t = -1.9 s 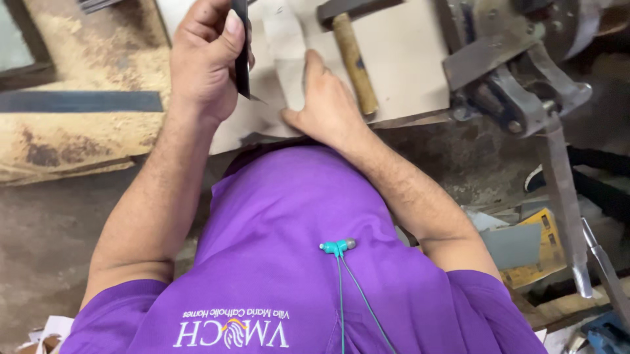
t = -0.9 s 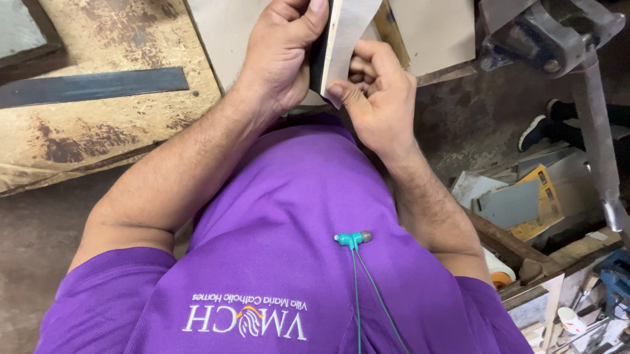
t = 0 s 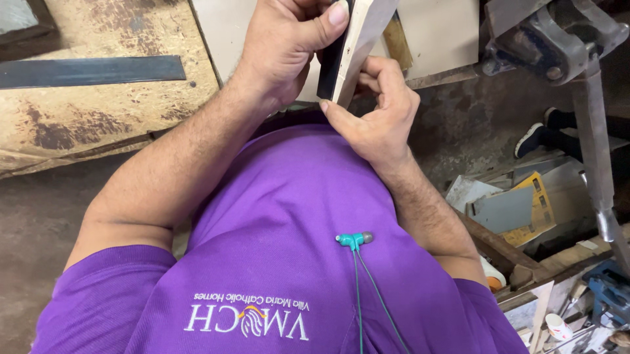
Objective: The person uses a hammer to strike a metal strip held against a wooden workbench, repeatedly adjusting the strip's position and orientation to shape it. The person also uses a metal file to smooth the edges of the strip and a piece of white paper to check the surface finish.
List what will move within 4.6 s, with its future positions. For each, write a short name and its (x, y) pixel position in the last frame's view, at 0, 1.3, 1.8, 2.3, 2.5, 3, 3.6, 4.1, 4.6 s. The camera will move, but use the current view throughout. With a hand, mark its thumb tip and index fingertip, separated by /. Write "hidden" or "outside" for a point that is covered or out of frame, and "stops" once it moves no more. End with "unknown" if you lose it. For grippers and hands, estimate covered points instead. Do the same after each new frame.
dark blue steel strip with a bend: (332, 54) (320, 38) (280, 6) (238, 15) (283, 7) (303, 114) (306, 124) (296, 128) (313, 106)
pale curved wooden template: (362, 44) (341, 37) (300, 29) (251, 33) (289, 21) (306, 138) (313, 149) (313, 148) (317, 130)
thin metal file: hidden hidden hidden hidden hidden (356, 95) (322, 132) (321, 124) (410, 2)
left hand: (340, 10)/(345, 11) (326, 31)/(332, 13) (282, 22)/outside (220, 62)/(242, 35) (233, 80)/(249, 68) (276, 141)/(283, 125) (281, 152)/(291, 130) (282, 151)/(292, 130) (266, 134)/(279, 120)
right hand: (325, 98)/(355, 64) (308, 107)/(332, 71) (291, 110)/(309, 81) unknown

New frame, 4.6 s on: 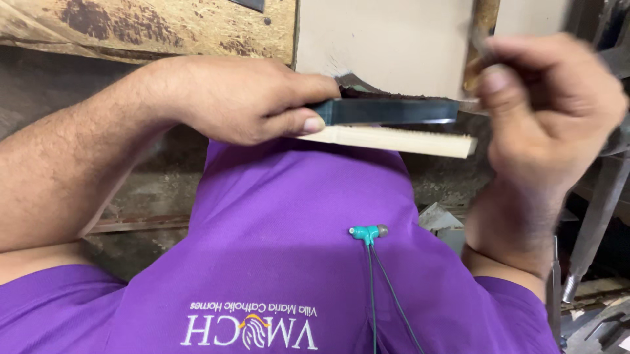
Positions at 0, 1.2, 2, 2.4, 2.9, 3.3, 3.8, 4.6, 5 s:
dark blue steel strip with a bend: (369, 111) outside outside outside outside outside (295, 24) (296, 32) (296, 29)
pale curved wooden template: (379, 139) outside outside stops
hammer with wooden handle: (484, 22) (484, 22) (484, 22) (484, 22) outside (485, 65) (379, 77) (371, 96) (366, 94)
thin metal file: (481, 43) (428, 3) (428, 3) (428, 3) (428, 3) hidden hidden hidden hidden
left hand: (316, 126)/(324, 114) outside (257, 5)/outside (257, 45)/(253, 35) outside (277, 17)/(269, 27) (298, 12)/(294, 22) (302, 18)/(295, 28) (302, 16)/(291, 27)
right hand: (500, 72)/(502, 56) (376, 65)/(400, 33) outside (374, 3)/outside (456, 2)/outside (419, 112)/(468, 73) (335, 140)/(387, 105) (326, 140)/(377, 100) (325, 140)/(378, 96)

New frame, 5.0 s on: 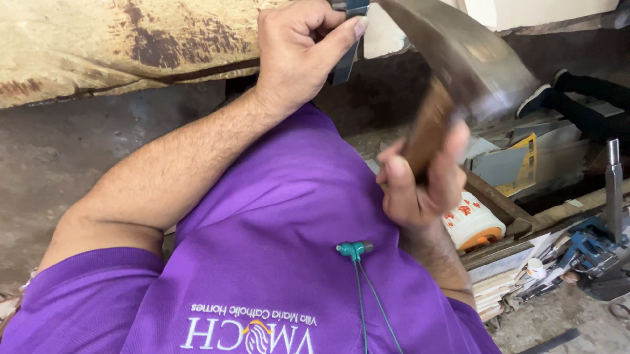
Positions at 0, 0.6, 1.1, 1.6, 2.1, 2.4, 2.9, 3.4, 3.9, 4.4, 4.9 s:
dark blue steel strip with a bend: (351, 34) (351, 30) (348, 40) (350, 32) (351, 35) (350, 38) (346, 46) (347, 36) stops
hammer with wooden handle: (441, 103) (444, 109) (420, 95) (429, 96) (438, 125) (445, 131) (413, 89) (449, 113) (424, 81) (424, 91) (444, 129)
left hand: (358, 20)/(345, 32) (358, 23)/(342, 37) (355, 22)/(340, 35) (356, 22)/(336, 39) (355, 23)/(340, 38) (356, 21)/(338, 38) (352, 20)/(339, 36) (352, 21)/(335, 39) (353, 20)/(336, 36) (352, 21)/(334, 39) (352, 24)/(335, 41)
right hand: (397, 155)/(461, 110) (395, 152)/(449, 101) (390, 152)/(445, 107) (396, 160)/(450, 116) (384, 154)/(434, 106) (387, 161)/(441, 120) (387, 153)/(434, 105) (394, 151)/(448, 99) (393, 148)/(444, 104) (392, 158)/(444, 111) (387, 151)/(416, 106)

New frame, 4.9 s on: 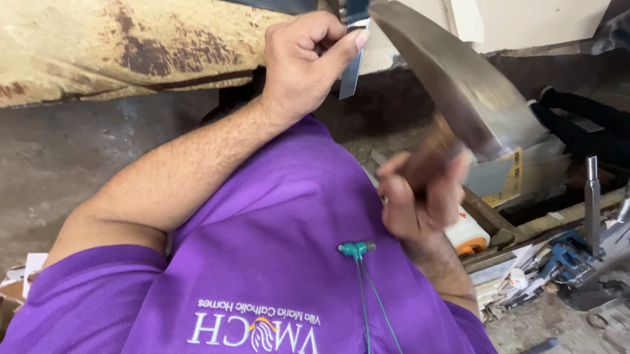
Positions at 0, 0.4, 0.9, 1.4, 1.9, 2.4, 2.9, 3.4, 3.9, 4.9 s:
dark blue steel strip with a bend: (354, 47) (352, 52) (352, 46) (350, 48) (351, 51) (340, 31) (237, 8) (279, 9) (312, 27) (301, 38)
pale curved wooden template: (466, 20) (466, 20) (466, 20) (466, 20) (466, 20) (466, 20) (466, 20) (453, 19) (351, 64) (421, 24)
hammer with wooden handle: (445, 138) (423, 102) (434, 102) (430, 110) (418, 107) (538, 43) (535, 1) (542, 37) stops
left hand: (359, 33)/(341, 49) (358, 32)/(341, 47) (356, 35)/(338, 52) (355, 34)/(337, 49) (356, 35)/(339, 50) (345, 39)/(334, 45) (238, 13)/outside (270, 11)/outside (302, 22)/outside (307, 30)/(298, 2)
right hand: (389, 157)/(419, 115) (391, 158)/(443, 114) (399, 166)/(453, 123) (388, 157)/(438, 114) (389, 173)/(441, 134) (469, 117)/(533, 80) (490, 41)/(540, 2) (419, 71)/(430, 44) (327, 112)/(349, 51) (375, 100)/(413, 40)

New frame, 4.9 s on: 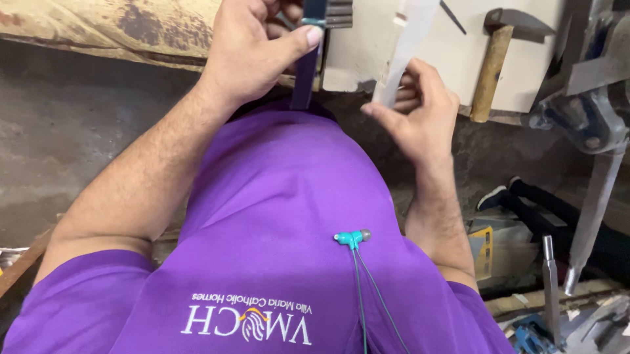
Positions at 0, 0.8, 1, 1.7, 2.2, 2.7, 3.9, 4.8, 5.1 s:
dark blue steel strip with a bend: (310, 39) (323, 56) (326, 60) (349, 71) (352, 73) (352, 71) (348, 73) (320, 47) (321, 45)
pale curved wooden template: (406, 41) (394, 56) (394, 56) (394, 56) (394, 56) (394, 56) (394, 56) (394, 56) (411, 52)
hammer with wooden handle: (494, 59) (508, 47) (544, 61) (407, 84) (421, 112) (403, 93) (414, 117) (499, 72) (499, 72)
left hand: (316, 33)/(312, 11) (326, 33)/(317, 38) (329, 32)/(321, 38) (356, 43)/(348, 54) (357, 44)/(348, 56) (355, 43)/(347, 53) (352, 44)/(345, 54) (321, 6)/(334, 8) (318, 10)/(336, 11)
right hand: (365, 108)/(399, 61) (490, 68)/(500, 64) (484, 100)/(506, 72) (383, 149)/(424, 110) (386, 157)/(434, 121) (380, 151)/(422, 115) (379, 151)/(422, 112) (428, 88)/(453, 55) (392, 86)/(408, 58)

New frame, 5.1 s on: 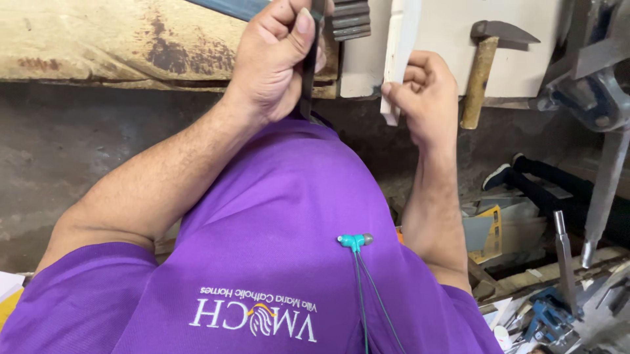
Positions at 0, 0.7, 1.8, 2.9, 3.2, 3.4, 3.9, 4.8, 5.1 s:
dark blue steel strip with a bend: (312, 49) (324, 61) (333, 64) (363, 49) (367, 47) (367, 50) (366, 54) (367, 62) (367, 62)
pale curved wooden template: (402, 51) (346, 56) (356, 61) (435, 48) stops
hammer with wooden handle: (481, 69) (481, 69) (481, 69) (481, 69) (481, 69) (481, 69) (481, 69) (497, 68) (486, 75)
flat dark steel strip: (228, 6) (228, 6) hidden hidden hidden (245, 41) (327, 27) (355, 35) (359, 34)
left hand: (307, 15)/(325, 15) (324, 22)/(339, 23) (336, 27)/(338, 35) unknown
right hand: (386, 85)/(400, 57) (312, 126)/(361, 61) (322, 122)/(367, 65) (352, 96)/(353, 91) (354, 84)/(354, 82) (357, 78)/(355, 81) (357, 78)/(355, 83) (473, 96)/(493, 76) (466, 110)/(477, 69)

